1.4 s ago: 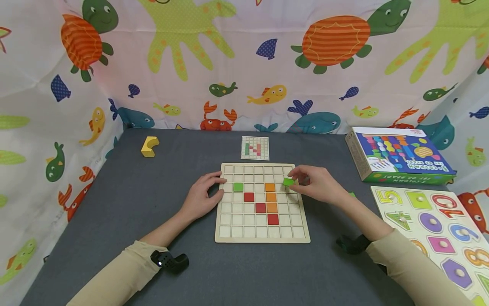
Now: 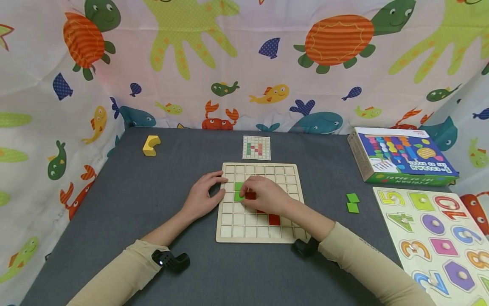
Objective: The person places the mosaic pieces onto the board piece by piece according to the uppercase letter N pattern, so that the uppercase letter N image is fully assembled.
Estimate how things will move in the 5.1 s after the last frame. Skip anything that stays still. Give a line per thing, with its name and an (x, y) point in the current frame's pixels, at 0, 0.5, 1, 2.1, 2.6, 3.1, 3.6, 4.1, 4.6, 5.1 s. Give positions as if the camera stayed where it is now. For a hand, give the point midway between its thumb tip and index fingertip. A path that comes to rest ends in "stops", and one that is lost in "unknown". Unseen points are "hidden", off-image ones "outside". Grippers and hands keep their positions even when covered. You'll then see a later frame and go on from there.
green square mosaic tile: (353, 197) (353, 197) (353, 197) (352, 198) (338, 197) (322, 193) (285, 193) (251, 200) (241, 206) (239, 208)
right hand: (244, 199) (253, 195) (285, 195) (343, 198) (336, 197) (321, 192) (287, 192) (253, 200) (243, 206) (241, 208)

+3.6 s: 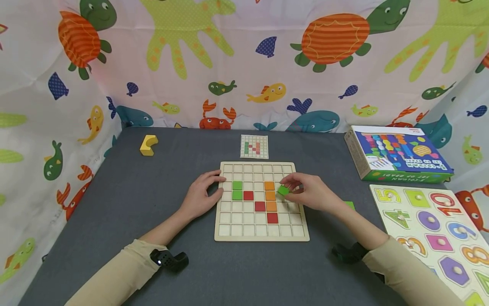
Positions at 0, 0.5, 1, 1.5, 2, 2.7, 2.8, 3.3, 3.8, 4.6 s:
green square mosaic tile: (283, 191) (249, 199) (239, 205) stops
green square mosaic tile: (350, 205) (350, 205) (350, 205) (350, 205) (350, 205) (350, 205) (350, 205) (349, 205) (348, 205) (335, 201)
right hand: (285, 190) (251, 199) (241, 204) (239, 207) (243, 204) (292, 199) (300, 199) (329, 201) (345, 203) (332, 200)

